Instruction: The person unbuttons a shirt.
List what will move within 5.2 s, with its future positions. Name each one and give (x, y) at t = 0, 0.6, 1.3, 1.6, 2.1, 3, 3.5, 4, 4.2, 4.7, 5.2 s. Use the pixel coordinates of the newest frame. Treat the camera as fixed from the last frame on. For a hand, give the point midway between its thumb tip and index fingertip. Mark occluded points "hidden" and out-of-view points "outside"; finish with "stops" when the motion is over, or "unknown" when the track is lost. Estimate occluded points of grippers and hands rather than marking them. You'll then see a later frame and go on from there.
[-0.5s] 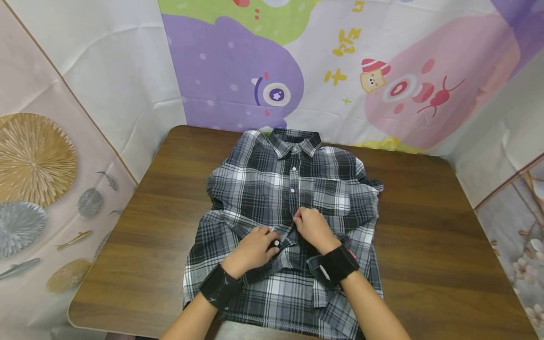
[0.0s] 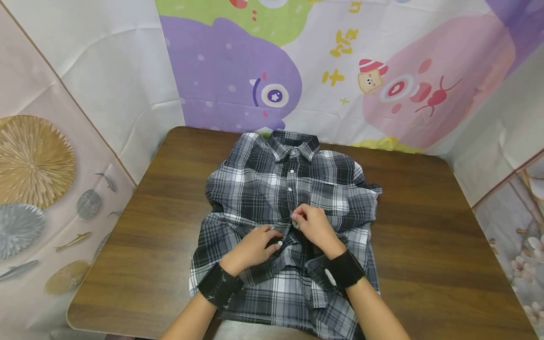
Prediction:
left hand: (278, 238) (285, 211) (296, 204) (296, 203) (296, 204) (295, 206) (296, 206) (295, 204) (293, 204) (272, 214) (269, 233)
right hand: (289, 213) (297, 199) (300, 199) (302, 199) (304, 198) (301, 200) (302, 201) (300, 203) (302, 202) (311, 218) (313, 235)

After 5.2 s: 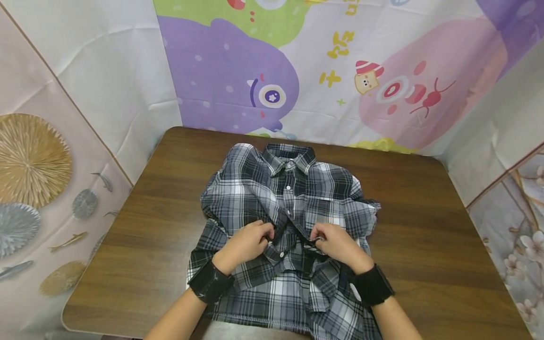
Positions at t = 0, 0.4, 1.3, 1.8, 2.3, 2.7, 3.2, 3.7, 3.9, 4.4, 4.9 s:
left hand: (267, 235) (265, 242) (267, 243) (268, 242) (279, 210) (288, 204) (288, 205) (289, 205) (290, 204) (288, 204) (274, 208)
right hand: (311, 237) (301, 236) (284, 214) (285, 211) (290, 202) (292, 196) (294, 197) (295, 198) (295, 198) (295, 198) (307, 209)

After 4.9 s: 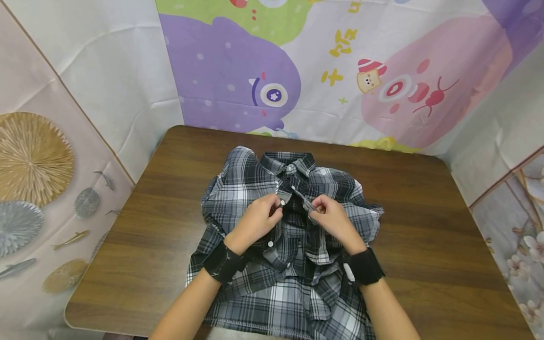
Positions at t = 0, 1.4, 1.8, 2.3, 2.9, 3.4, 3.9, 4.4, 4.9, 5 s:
left hand: (276, 208) (265, 221) (267, 221) (266, 222) (266, 223) (267, 222) (268, 220) (276, 203) (287, 190) (287, 191)
right hand: (308, 209) (318, 220) (312, 221) (296, 201) (289, 195) (291, 190) (286, 185) (291, 183) stops

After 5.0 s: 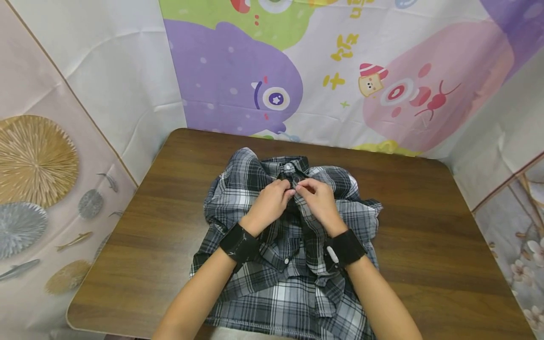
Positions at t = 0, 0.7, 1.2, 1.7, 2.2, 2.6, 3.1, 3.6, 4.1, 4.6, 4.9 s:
left hand: (288, 192) (288, 193) (286, 194) (281, 202) (274, 215) (275, 204) (282, 180) (283, 181) (290, 184) (293, 194) (293, 196)
right hand: (294, 184) (293, 187) (294, 187) (299, 191) (300, 197) (299, 201) (301, 204) (304, 209) (301, 194) (295, 196) (295, 194)

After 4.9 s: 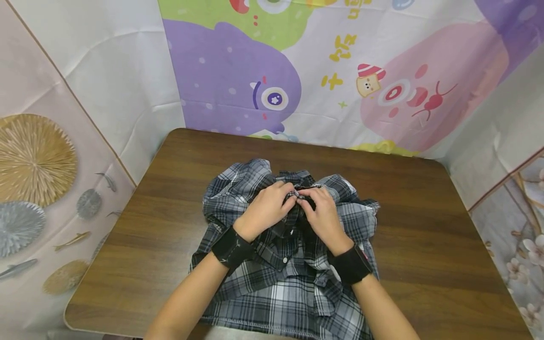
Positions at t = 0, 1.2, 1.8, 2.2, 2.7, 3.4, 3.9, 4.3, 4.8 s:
left hand: (292, 196) (286, 208) (285, 206) (291, 200) (290, 197) (291, 198) (293, 197) (291, 198) (287, 206)
right hand: (294, 194) (293, 202) (291, 204) (295, 201) (294, 201) (295, 199) (296, 199) (298, 199) (299, 210)

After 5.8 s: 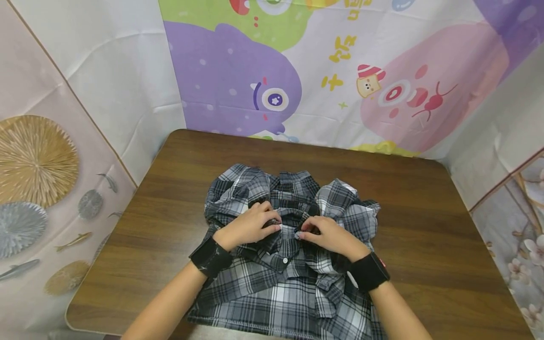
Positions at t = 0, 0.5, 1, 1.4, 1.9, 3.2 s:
left hand: (277, 223) (277, 199) (272, 200) (260, 201) (256, 205) unknown
right hand: (297, 229) (309, 200) (303, 204) (307, 208) (315, 194) unknown

